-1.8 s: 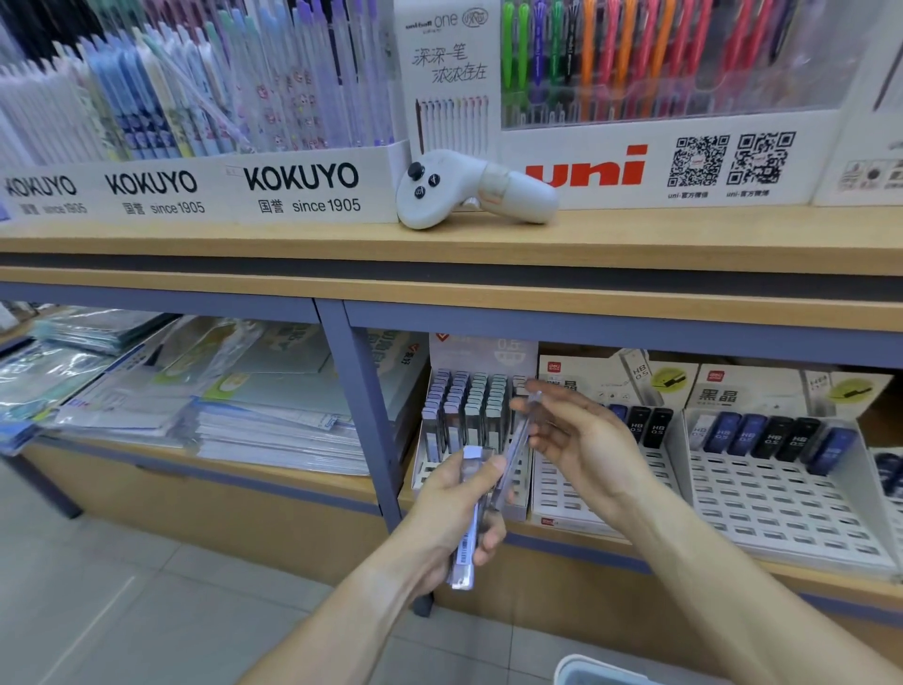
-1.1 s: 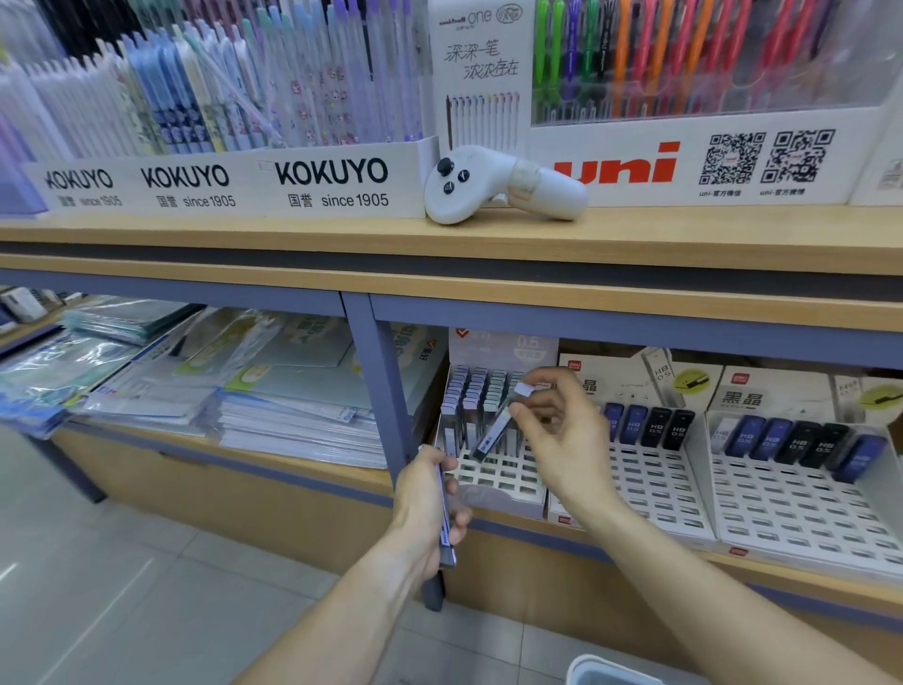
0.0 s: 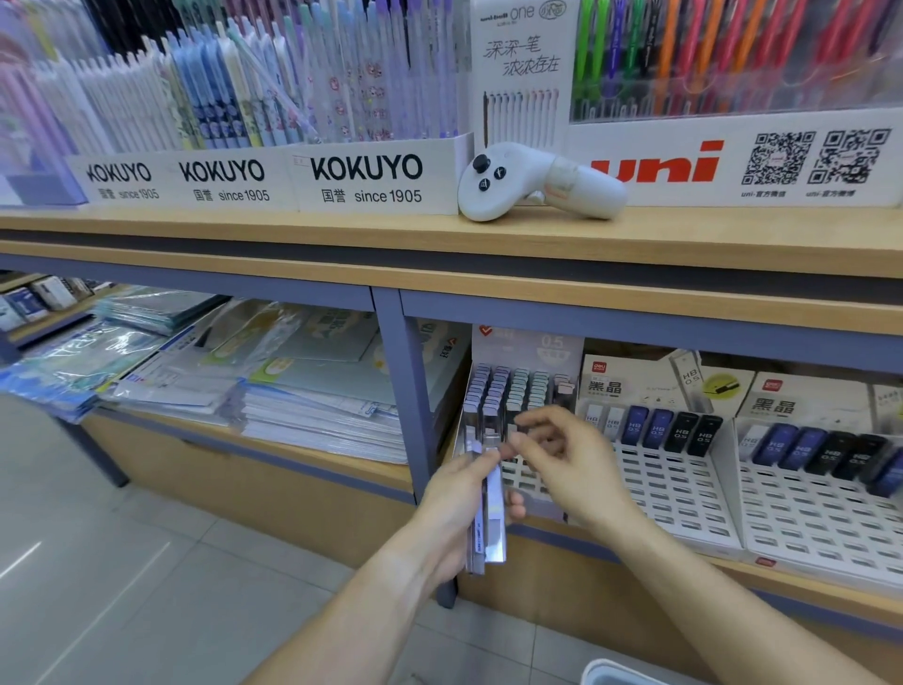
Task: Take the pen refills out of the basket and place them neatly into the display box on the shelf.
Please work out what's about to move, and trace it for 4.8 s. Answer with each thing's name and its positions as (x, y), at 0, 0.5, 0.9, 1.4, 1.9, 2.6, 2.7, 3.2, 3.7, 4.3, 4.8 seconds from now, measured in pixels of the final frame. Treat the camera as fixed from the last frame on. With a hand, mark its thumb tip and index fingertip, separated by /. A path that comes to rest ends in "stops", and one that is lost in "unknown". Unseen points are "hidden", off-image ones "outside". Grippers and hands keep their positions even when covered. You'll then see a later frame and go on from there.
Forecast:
purple-capped lead refill case: (494, 508) (553, 472) (543, 435) (527, 455) (505, 433) (475, 430) (473, 432) (473, 433) (469, 438) hidden hidden
purple-capped lead refill case: (476, 516) (490, 506) (489, 498) (477, 496) (435, 505) (424, 510) (428, 508) (428, 508) (432, 505) (483, 455) (505, 457)
left hand: (498, 450)/(517, 454) (513, 448)/(536, 466) (542, 448)/(539, 441) (538, 459)/(522, 444) (466, 452)/(470, 463) (420, 458)/(457, 469) (420, 458)/(459, 467) (421, 461)/(459, 464) (425, 462)/(461, 463) (473, 426)/(481, 414) (505, 451)/(500, 434)
right hand: (515, 434)/(514, 420) (588, 423)/(587, 414) (570, 484)/(575, 470) (548, 459)/(562, 443) (523, 400)/(528, 391) (487, 414)/(483, 404) (484, 416)/(479, 407) (485, 417)/(482, 408) (476, 418)/(470, 407) (499, 454)/(495, 454) (520, 451)/(534, 433)

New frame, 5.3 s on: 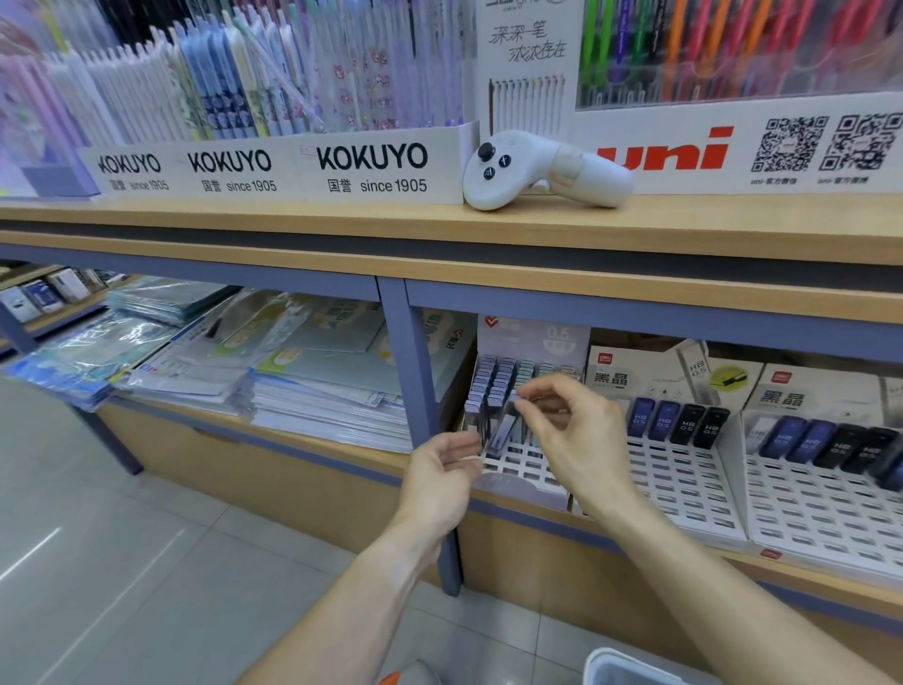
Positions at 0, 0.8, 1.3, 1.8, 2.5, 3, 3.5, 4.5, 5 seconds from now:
left hand: (475, 463)/(478, 433) (491, 467)/(488, 436) (490, 470)/(488, 435) (488, 474)/(487, 436) outside outside outside outside outside
right hand: (519, 401)/(520, 393) (517, 410)/(512, 402) (524, 406)/(521, 399) (503, 417)/(492, 406) outside outside outside outside outside

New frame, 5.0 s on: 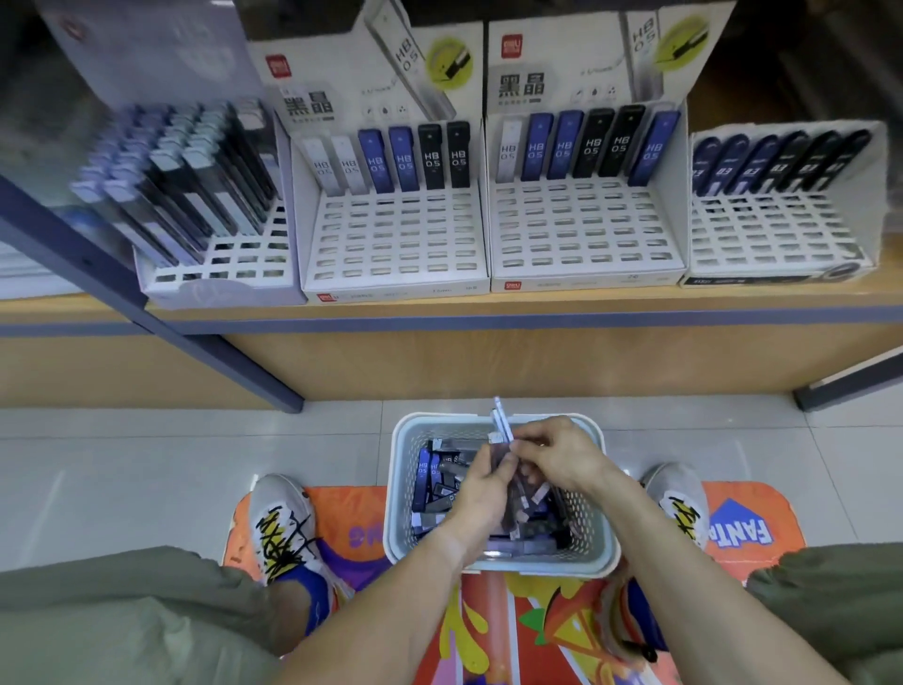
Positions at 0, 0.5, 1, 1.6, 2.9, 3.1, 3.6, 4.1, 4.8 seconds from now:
purple-capped lead refill case: hidden (429, 354) (159, 217) (105, 188) (63, 205) hidden hidden hidden hidden
green-capped lead refill case: hidden (403, 364) (130, 256) (35, 236) (56, 275) (95, 279) (102, 239) (114, 233) (145, 189)
green-capped lead refill case: hidden (369, 396) (95, 259) (47, 286) (9, 282) (31, 283) (8, 294) (33, 260) (176, 263)
left hand: (511, 455)/(520, 453) (409, 350)/(422, 359) (137, 210)/(184, 250) (50, 245)/(93, 275) (50, 248)/(74, 265) (97, 263)/(117, 269) (63, 210)/(84, 210) (112, 228)/(111, 213) (205, 256)/(177, 206)
right hand: (516, 444)/(507, 453) (409, 358)/(432, 350) (139, 156)/(173, 112) (123, 160)/(105, 97) (70, 198)/(52, 144) (58, 203)/(69, 142) (119, 266)/(148, 228) (127, 175)/(97, 139) (166, 151)/(144, 128)

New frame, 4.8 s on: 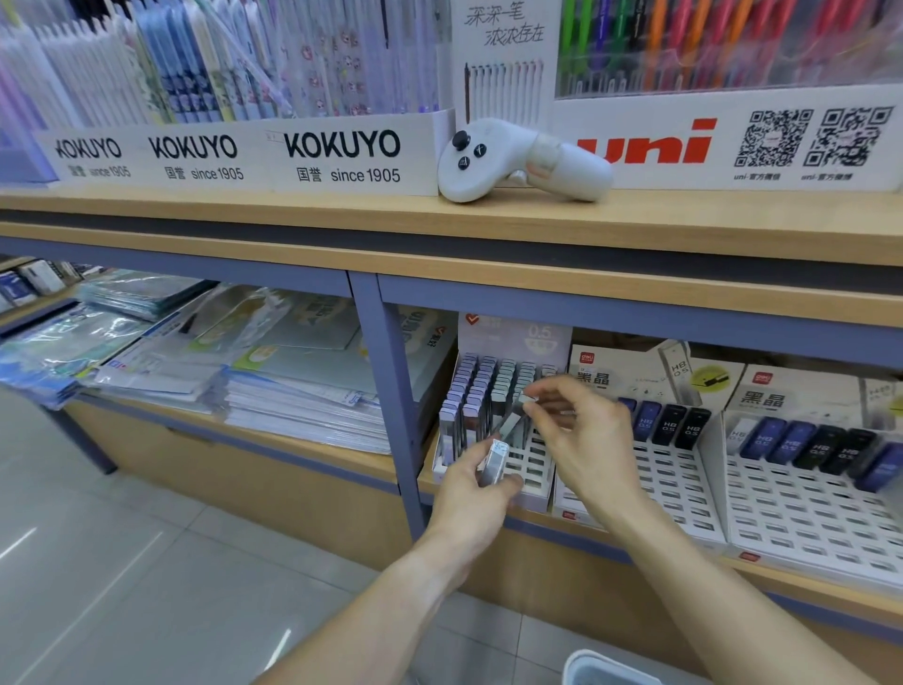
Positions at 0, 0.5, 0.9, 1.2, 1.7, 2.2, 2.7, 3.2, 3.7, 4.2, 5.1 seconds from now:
green-capped lead refill case: (492, 468) (487, 464) (481, 465) (481, 466) (527, 494) (546, 469) (536, 421) (535, 429) (519, 431) (526, 434) hidden
left hand: (521, 471)/(500, 427) (512, 476)/(495, 428) (507, 478)/(482, 435) (506, 481)/(484, 445) (545, 495)/(536, 469) (534, 462)/(558, 463) (511, 477)/(522, 421) (500, 484)/(522, 426) (500, 482)/(507, 435) (620, 595)/(630, 571) outside
right hand: (529, 405)/(526, 392) (521, 394)/(518, 384) (501, 405)/(494, 393) (505, 413)/(492, 396) (545, 457)/(555, 434) (566, 439)/(577, 416) (552, 410)/(556, 391) (553, 414)/(554, 397) (530, 425)/(519, 402) (654, 663)/(655, 632) outside

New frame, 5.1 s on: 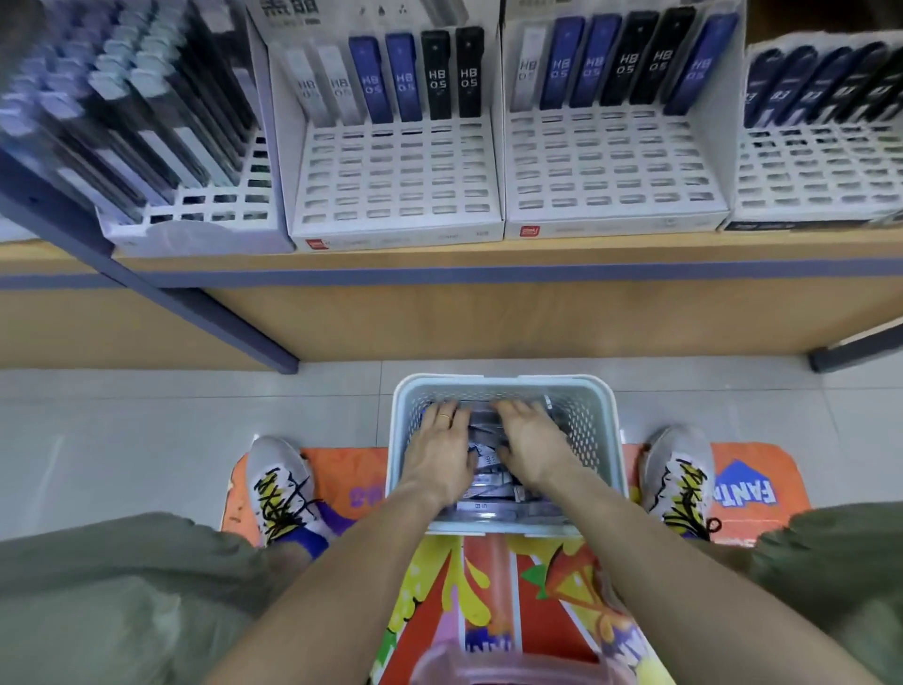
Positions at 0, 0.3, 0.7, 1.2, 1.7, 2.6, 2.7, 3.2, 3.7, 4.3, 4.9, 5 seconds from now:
pink-capped lead refill case: hidden hidden hidden hidden hidden hidden hidden (411, 248) (193, 60) (130, 211) (94, 210) (75, 164)
green-capped lead refill case: hidden hidden hidden hidden hidden hidden hidden (361, 200) outside outside (23, 204) (17, 220)
translucent lead refill case: hidden hidden hidden hidden hidden hidden hidden hidden outside outside (3, 214) outside
blue-labelled lead refill case: hidden hidden hidden hidden hidden hidden hidden (319, 215) outside outside outside outside
left hand: (474, 446)/(464, 398) (478, 449)/(477, 416) (475, 454)/(481, 423) (473, 488)/(463, 437) (486, 444)/(459, 411) (527, 444)/(521, 427) (528, 430)/(520, 424) (411, 213)/(434, 250) outside/(95, 97) outside (93, 219)/(134, 227) (78, 216)/(119, 236)
right hand: (506, 447)/(499, 403) (504, 445)/(501, 421) (506, 456)/(499, 436) (511, 467)/(504, 453) (497, 452)/(501, 445) (488, 395)/(480, 351) (487, 394)/(477, 353) (405, 180)/(419, 76) (172, 35)/outside (16, 153)/(80, 120) (97, 165)/(61, 71) (91, 131)/(62, 46)

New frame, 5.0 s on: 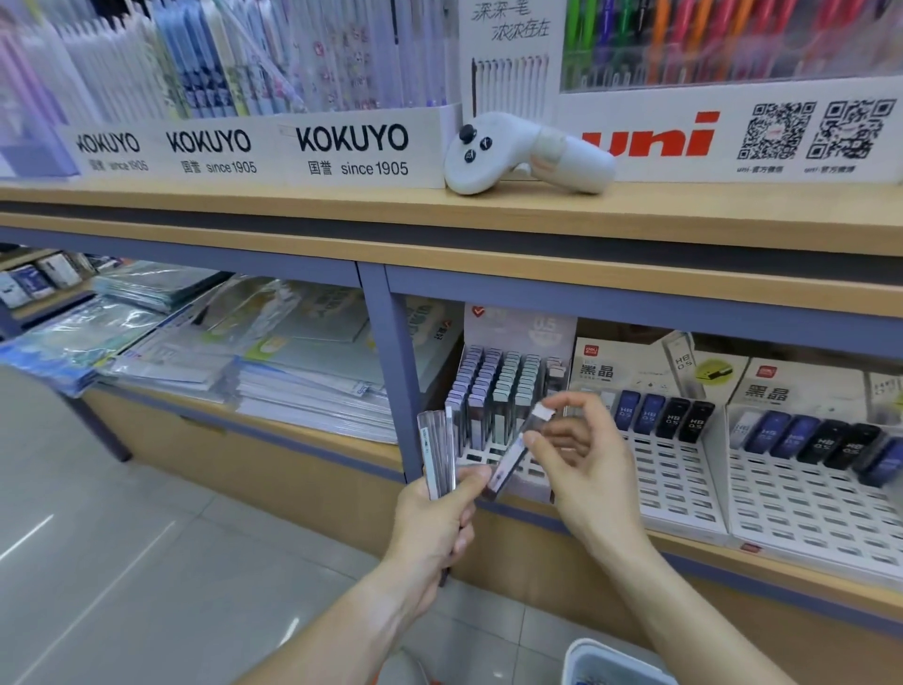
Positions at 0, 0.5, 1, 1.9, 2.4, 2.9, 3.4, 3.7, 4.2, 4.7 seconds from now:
pink-capped lead refill case: (516, 451) (538, 420) (562, 393) hidden hidden hidden hidden hidden hidden hidden
green-capped lead refill case: (449, 458) (454, 458) (511, 437) (528, 449) (558, 457) (535, 416) (510, 422) (511, 429) (497, 430) (497, 424)
translucent lead refill case: (439, 459) (444, 461) hidden hidden (539, 444) (469, 453) (465, 454) (469, 452) (478, 452) (531, 458)
blue-labelled lead refill case: (427, 462) (433, 466) (494, 440) (500, 436) (521, 444) (453, 458) (451, 453) (448, 455) (450, 453) (468, 437)
left hand: (486, 467)/(486, 477) (479, 468)/(477, 477) (527, 432)/(499, 419) (532, 431)/(536, 438) (560, 451)/(558, 441) (484, 452)/(486, 450) (468, 457)/(460, 458) (464, 471)/(465, 462) (473, 467)/(479, 453) (486, 455)/(502, 437)
right hand: (526, 436)/(543, 407) (548, 412)/(566, 388) (570, 387)/(579, 366) (561, 404)/(557, 375) (578, 427)/(571, 390) (553, 407)/(573, 385) (521, 414)/(526, 394) (522, 420)/(527, 399) (508, 417)/(499, 394) (552, 470)/(553, 445)

